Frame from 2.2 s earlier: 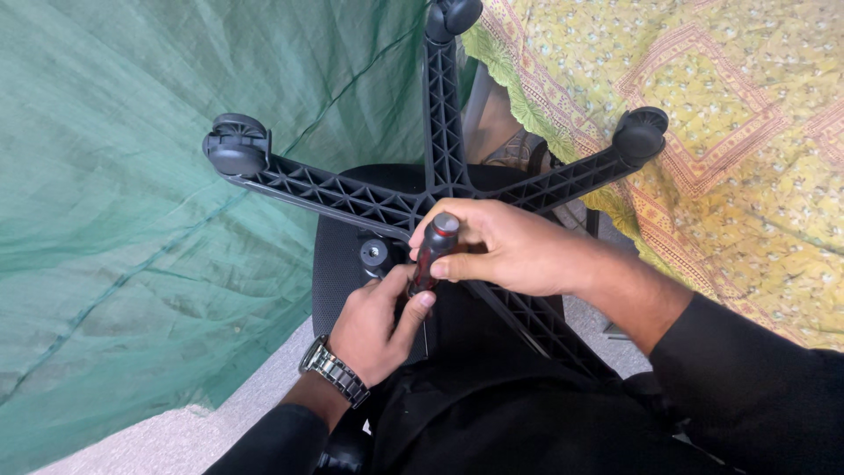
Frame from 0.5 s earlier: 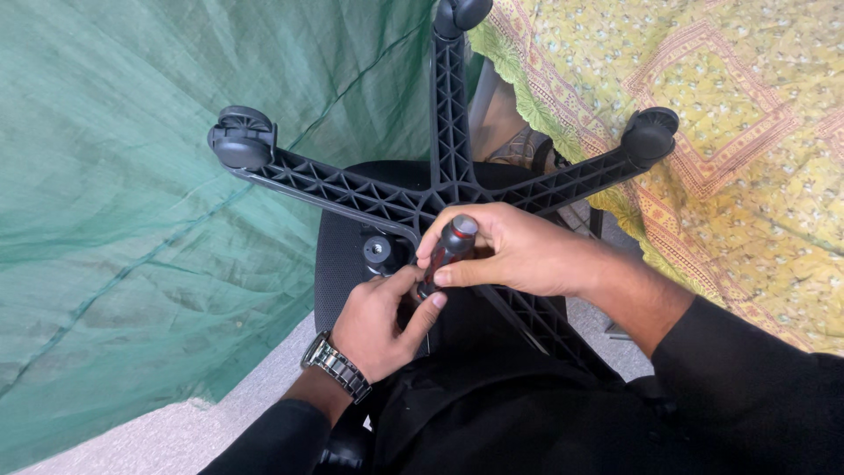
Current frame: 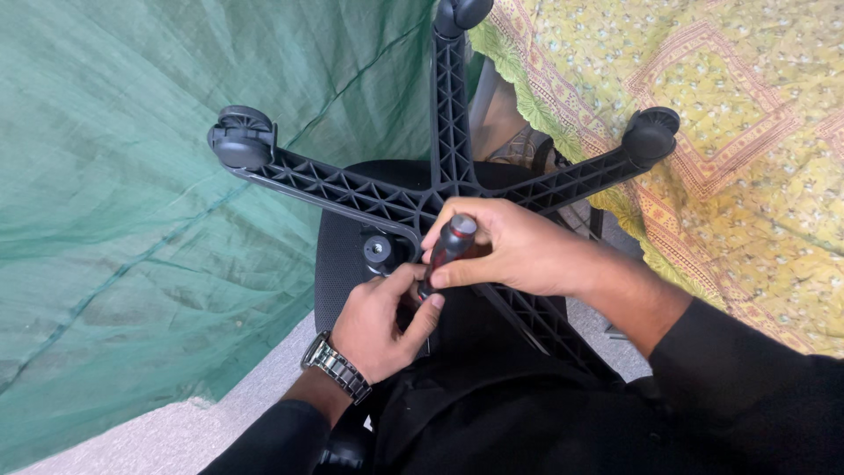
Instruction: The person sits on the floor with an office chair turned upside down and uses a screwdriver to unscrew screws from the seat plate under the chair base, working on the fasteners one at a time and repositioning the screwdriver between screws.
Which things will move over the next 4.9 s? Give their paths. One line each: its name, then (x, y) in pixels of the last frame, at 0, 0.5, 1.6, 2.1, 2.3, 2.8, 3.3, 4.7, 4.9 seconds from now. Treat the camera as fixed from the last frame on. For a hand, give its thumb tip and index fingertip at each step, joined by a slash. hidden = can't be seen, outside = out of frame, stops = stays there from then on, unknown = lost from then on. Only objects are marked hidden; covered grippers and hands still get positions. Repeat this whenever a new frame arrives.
right hand: (432, 284)/(425, 255) (430, 279)/(437, 247) (446, 282)/(428, 256) (440, 282)/(429, 258) (441, 284)/(454, 261) (435, 283)/(447, 254) (434, 284)/(430, 252) (436, 290)/(425, 264) (429, 281)/(436, 255)

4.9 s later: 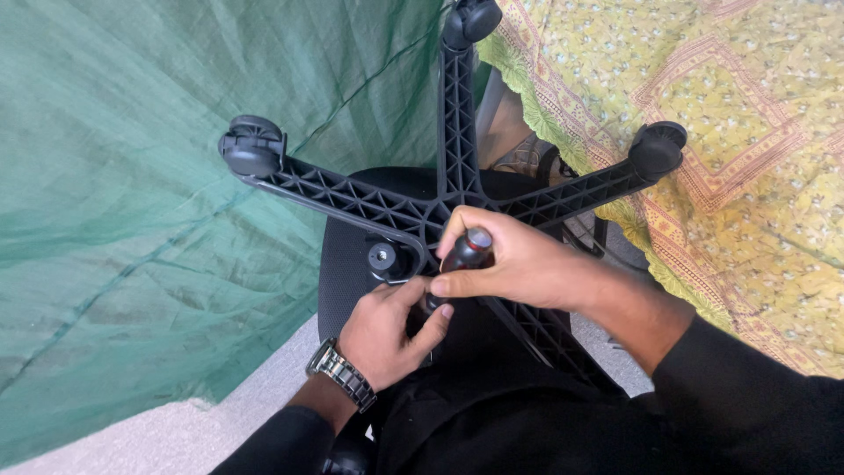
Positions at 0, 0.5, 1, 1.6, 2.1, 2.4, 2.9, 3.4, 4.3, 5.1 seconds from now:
left hand: (447, 310)/(435, 300) (448, 309)/(434, 299) (451, 311)/(436, 296) (449, 306)/(441, 285) (449, 308)/(437, 285) (451, 307)/(440, 288) (452, 309)/(439, 288) (451, 306)/(442, 290) (456, 311)/(438, 297) (450, 303)/(445, 281)
right hand: (438, 289)/(445, 262) (448, 289)/(436, 262) (451, 294)/(443, 273) (449, 290)/(455, 265) (449, 296)/(445, 261) (433, 285)/(450, 256) (436, 287)/(453, 258) (438, 278)/(460, 259) (432, 286)/(450, 274) (460, 283)/(447, 254)

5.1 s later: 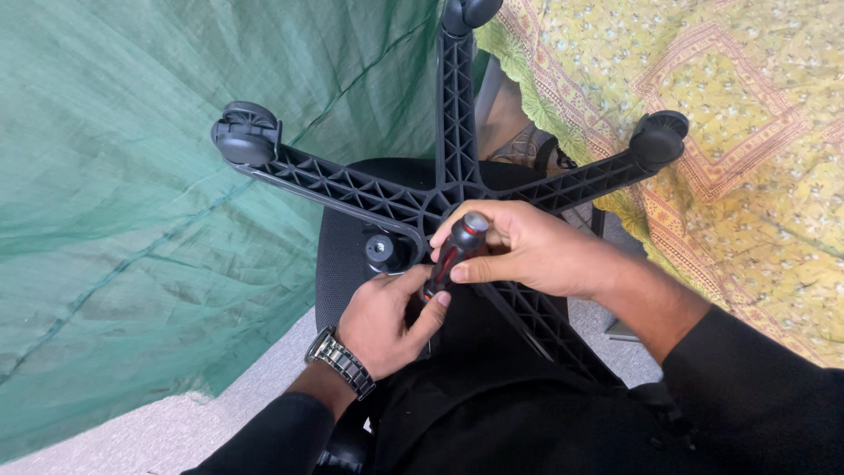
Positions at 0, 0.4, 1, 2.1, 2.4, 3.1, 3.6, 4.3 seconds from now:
black and red screwdriver: (446, 264) (454, 264) (456, 260) (463, 252) (469, 253) (553, 226) (569, 250) (578, 219)
black five-legged chair base with casters: (459, 211) (459, 211) (459, 211) (451, 202) (447, 202) (497, 179) (489, 211) (485, 218)
left hand: (447, 297)/(442, 275) (452, 301)/(435, 287) (451, 293)/(442, 272) (459, 288)/(446, 266) (471, 286)/(455, 267) (562, 259)/(535, 241) (576, 287)/(563, 274) (482, 255)/(487, 240)
right hand: (456, 277)/(443, 249) (466, 277)/(445, 250) (452, 278)/(447, 252) (465, 259)/(451, 229) (468, 256)/(454, 230) (550, 230)/(524, 195) (557, 253)/(559, 226) (605, 192)/(598, 178)

